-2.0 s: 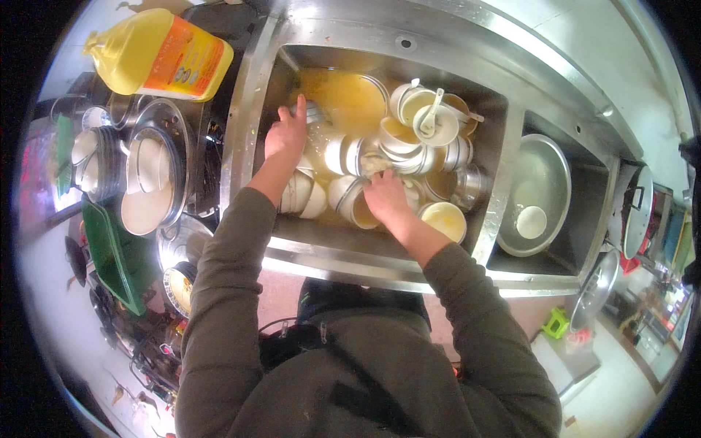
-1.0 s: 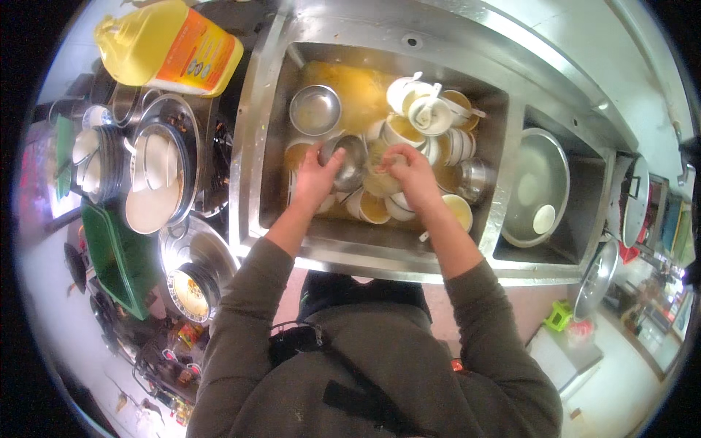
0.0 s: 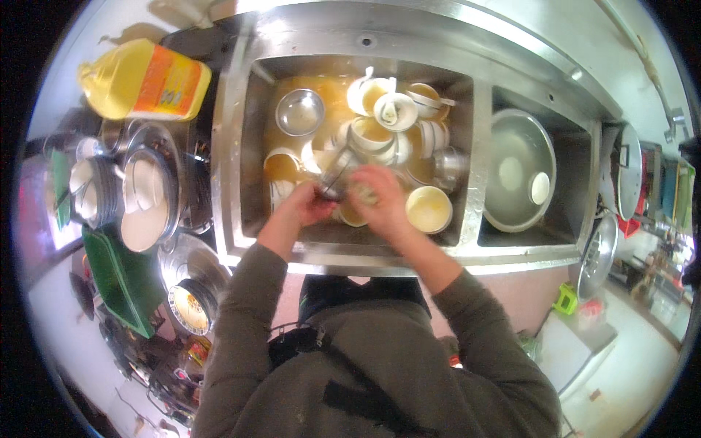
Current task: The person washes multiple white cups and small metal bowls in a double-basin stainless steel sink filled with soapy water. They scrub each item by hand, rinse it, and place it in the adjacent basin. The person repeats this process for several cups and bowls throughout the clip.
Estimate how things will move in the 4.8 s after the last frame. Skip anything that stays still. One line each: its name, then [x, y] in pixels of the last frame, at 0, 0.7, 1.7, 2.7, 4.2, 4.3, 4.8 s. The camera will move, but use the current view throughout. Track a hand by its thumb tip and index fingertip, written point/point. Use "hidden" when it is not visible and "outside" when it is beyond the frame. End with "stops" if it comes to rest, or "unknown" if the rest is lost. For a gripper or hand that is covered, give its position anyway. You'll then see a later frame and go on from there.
small steel bowl: [338, 173] [361, 150] hidden [518, 145] stops
small steel bowl: [300, 112] [300, 112] [300, 112] [342, 164] [433, 170] [487, 175] [531, 197]
beige dishcloth: [363, 192] [373, 178] [371, 181] [351, 172] [406, 217] [398, 209] [366, 172]
left hand: [321, 181]/[331, 189] [358, 169]/[362, 172] [291, 122]/[277, 115] [333, 165]/[331, 153] [409, 170]/[402, 149] [443, 182]/[440, 156] [344, 154]/[326, 140]
right hand: [353, 195]/[352, 178] [384, 159]/[382, 150] [368, 174]/[364, 164] [350, 205]/[341, 193] [431, 184]/[409, 181] [423, 188]/[402, 184] [364, 192]/[360, 181]

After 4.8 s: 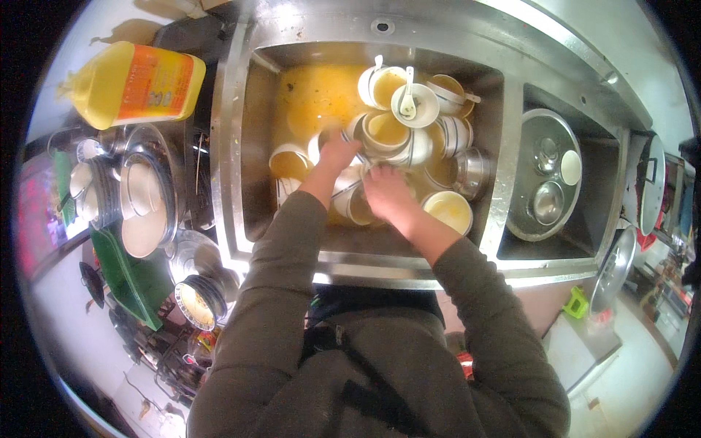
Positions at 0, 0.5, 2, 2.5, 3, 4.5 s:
beige dishcloth: [381, 168] [376, 173] hidden [377, 172] [345, 171] [372, 214]
white bowl with blue rim: [326, 147] [319, 150] [382, 198] [535, 189] [528, 205] [528, 205]
white bowl with blue rim: [346, 178] [346, 178] [346, 178] [347, 182] [320, 166] [364, 176]
left hand: [358, 148]/[339, 132] [336, 165]/[316, 140] [370, 205]/[370, 196] [338, 190]/[338, 165] [320, 178]/[304, 158] [360, 178]/[360, 176]
right hand: [378, 191]/[375, 179] [368, 176]/[374, 158] [405, 203]/[405, 178] [542, 195]/[546, 193] [366, 185]/[364, 177] [375, 178]/[385, 165]

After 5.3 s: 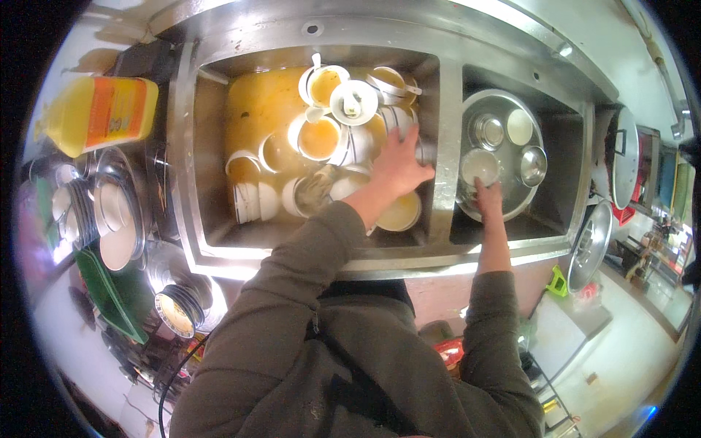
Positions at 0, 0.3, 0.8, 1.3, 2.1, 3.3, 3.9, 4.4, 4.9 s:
small steel bowl: [419, 153] [417, 159] [417, 164] [323, 179] [274, 171] [280, 189] [277, 160] [301, 165] [474, 178]
beige dishcloth: [317, 188] [317, 188] [317, 188] [307, 183] [291, 174] [292, 164] [287, 183] [323, 184] [333, 210]
white bowl with blue rim: [480, 168] [463, 182] [463, 182] [463, 182] [463, 182] [463, 182] [463, 182] [463, 182] hidden
left hand: [422, 168]/[409, 130] [408, 148]/[394, 132] [415, 141]/[419, 147] [326, 155]/[341, 157] [265, 161]/[258, 154] [266, 189]/[274, 178] [270, 175]/[282, 172] [296, 177]/[304, 184] [438, 171]/[433, 163]
right hand: [478, 178]/[483, 179] [476, 175]/[481, 170] [408, 137]/[418, 135] [326, 173]/[333, 150] [300, 178]/[303, 149] [303, 188]/[296, 176] [285, 199]/[286, 167] [331, 147]/[322, 143] [332, 228]/[333, 217]

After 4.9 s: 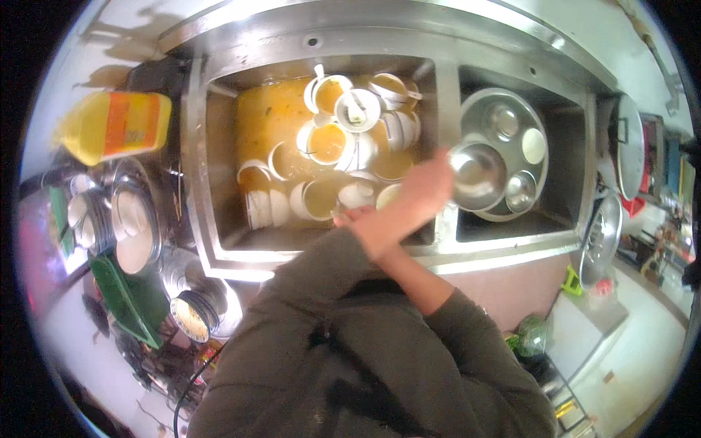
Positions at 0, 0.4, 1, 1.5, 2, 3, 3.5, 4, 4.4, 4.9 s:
small steel bowl: [475, 175] [476, 153] stops
beige dishcloth: [342, 214] [347, 229] [356, 182] [375, 172] [382, 168] [323, 197] [307, 181] [339, 175] [305, 167] [332, 147]
white bowl with blue rim: hidden [355, 198] [355, 198] [355, 198] [360, 186] [282, 194] [306, 176] [312, 177] [284, 179] [317, 171]
left hand: [441, 171]/[436, 164] [343, 163]/[336, 161] [313, 207]/[312, 202] [310, 196]/[313, 189] [370, 206]/[374, 195] [276, 191]/[268, 185] [296, 171]/[302, 168] [306, 176]/[311, 175] [289, 181]/[297, 188] [313, 186]/[312, 167]
right hand: [341, 230]/[342, 220] [349, 241]/[351, 228] [361, 166]/[361, 159] [386, 155]/[384, 148] [396, 158]/[395, 151] [327, 188]/[325, 179] [304, 214]/[291, 194] [326, 182]/[331, 158] [288, 192]/[309, 151] [343, 178]/[341, 146]

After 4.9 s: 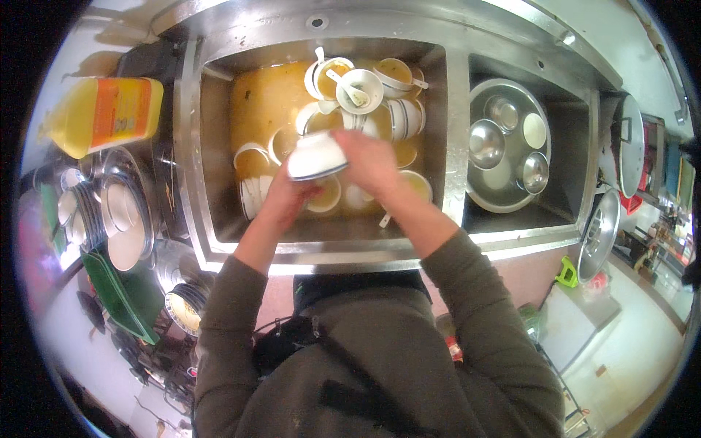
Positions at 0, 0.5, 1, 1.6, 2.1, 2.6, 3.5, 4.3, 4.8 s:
beige dishcloth: [334, 134] [317, 161] [317, 161] [317, 161] [318, 183] [290, 171] [343, 155] [331, 176] [323, 190]
white bowl with blue rim: [318, 158] [516, 166] hidden hidden hidden hidden hidden hidden hidden
white bowl with blue rim: [359, 195] [362, 203] [365, 210] [356, 217] [276, 171] [297, 159] [318, 168] [505, 139] [489, 148]
white bowl with blue rim: hidden hidden hidden hidden hidden hidden [345, 128] [360, 130] [346, 116]
left hand: [314, 174]/[313, 154] [365, 198]/[371, 186] [364, 209]/[370, 195] [362, 234]/[365, 197] [253, 163]/[278, 158] [298, 154]/[305, 143] [309, 172]/[317, 168] [374, 156]/[380, 145] [349, 137]/[353, 119]
right hand: [346, 166]/[343, 132] [519, 175]/[517, 181] [488, 158]/[492, 144] [336, 163]/[326, 145] [336, 181]/[335, 165] [300, 176]/[297, 157] [334, 171]/[342, 147] [497, 153]/[502, 146] [469, 170]/[474, 155]

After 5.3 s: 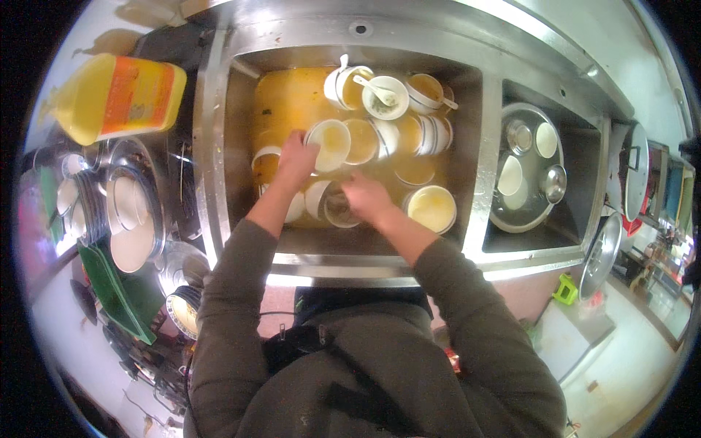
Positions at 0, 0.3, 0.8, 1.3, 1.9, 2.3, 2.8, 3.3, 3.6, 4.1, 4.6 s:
beige dishcloth: [338, 204] [360, 194] [329, 189] [377, 195] [365, 194] [351, 199] [351, 199] [348, 188] [333, 184] [352, 176] [345, 205]
white bowl with blue rim: [328, 145] [304, 179] [341, 168] [345, 186] [357, 172] [526, 166] [523, 173] hidden hidden hidden hidden
white bowl with blue rim: [386, 137] [386, 137] [386, 137] [386, 137] [386, 137] [380, 130] [361, 132] [299, 152] [333, 179] [342, 198] [325, 179]
left hand: [317, 145]/[307, 135] [302, 176]/[291, 167] [329, 154]/[330, 153] [335, 174]/[340, 179] [360, 189]/[361, 182] [381, 153]/[384, 148] [348, 147]/[365, 134] [300, 165]/[285, 141] [322, 169]/[322, 162] [332, 184]/[339, 186] [317, 182]/[320, 182]
right hand: [349, 201]/[344, 186] [368, 193]/[371, 178] [326, 192]/[327, 181] [366, 178]/[361, 151] [381, 186]/[387, 165] [526, 175]/[528, 177] [382, 205]/[377, 186] [359, 191]/[351, 176] [336, 206]/[328, 181] [370, 183]/[362, 163] [337, 185]/[338, 176]

